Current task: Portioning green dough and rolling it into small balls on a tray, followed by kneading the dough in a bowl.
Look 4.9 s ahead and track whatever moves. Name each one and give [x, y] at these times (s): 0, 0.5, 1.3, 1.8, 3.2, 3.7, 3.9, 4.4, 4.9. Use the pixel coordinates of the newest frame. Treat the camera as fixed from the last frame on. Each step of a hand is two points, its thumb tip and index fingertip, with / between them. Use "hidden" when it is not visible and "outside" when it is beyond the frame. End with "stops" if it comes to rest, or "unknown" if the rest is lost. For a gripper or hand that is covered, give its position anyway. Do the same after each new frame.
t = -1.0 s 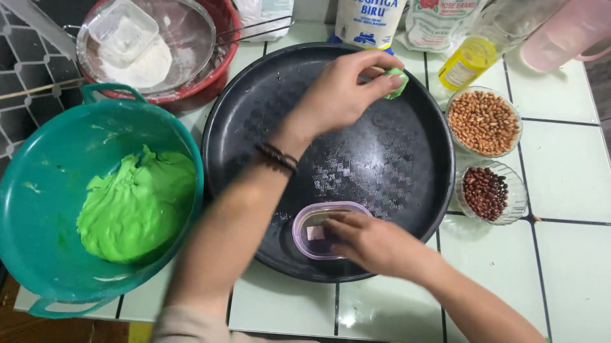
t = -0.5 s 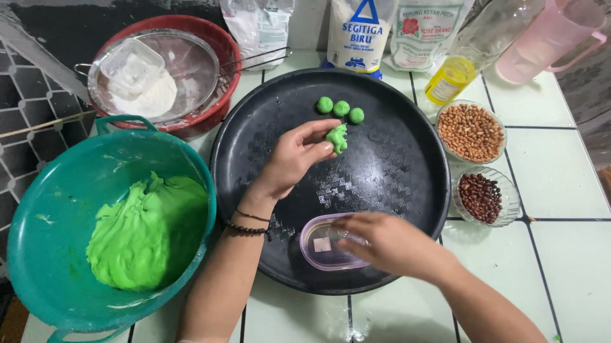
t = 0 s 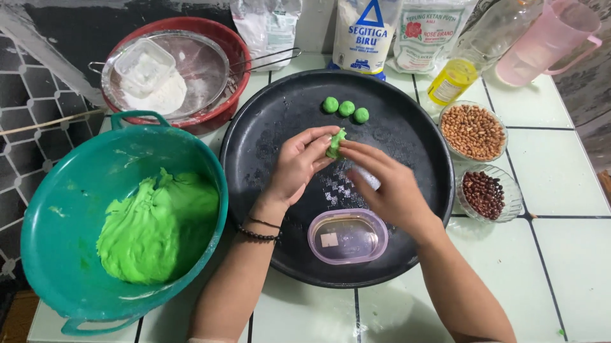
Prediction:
small piece of green dough: [336, 144] [346, 150] [350, 155] [346, 155] [358, 167] [343, 173] [340, 166] [349, 163] [345, 166]
left hand: [330, 142]/[338, 129] [349, 164]/[347, 138] [352, 166]/[349, 148] [351, 161]/[341, 153] [354, 176]/[346, 169] [350, 161]/[345, 161] [347, 156]/[340, 163] [346, 172]/[341, 160] [339, 163]/[346, 149]
right hand: [348, 171]/[340, 148] [350, 159]/[351, 145] [356, 161]/[359, 143] [353, 169]/[356, 147] [367, 162]/[362, 147] [353, 174]/[349, 156] [349, 173]/[346, 155] [366, 151]/[359, 145] [360, 165]/[356, 150]

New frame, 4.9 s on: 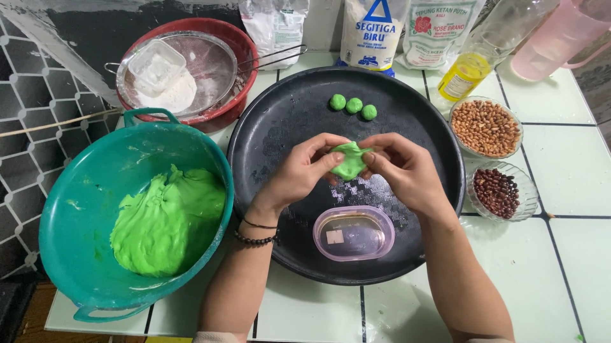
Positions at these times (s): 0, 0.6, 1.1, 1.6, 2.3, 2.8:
small piece of green dough: [350, 160] [352, 160] [352, 163] [330, 172] [307, 170] hidden
left hand: [344, 157]/[351, 143] [356, 160]/[353, 148] [363, 171]/[358, 152] [330, 173]/[337, 167] [297, 168]/[296, 154] [294, 168]/[296, 152]
right hand: [365, 159]/[361, 145] [366, 170]/[361, 145] [369, 163]/[365, 152] [349, 163]/[342, 160] [172, 190]/[174, 188] [181, 185]/[169, 182]

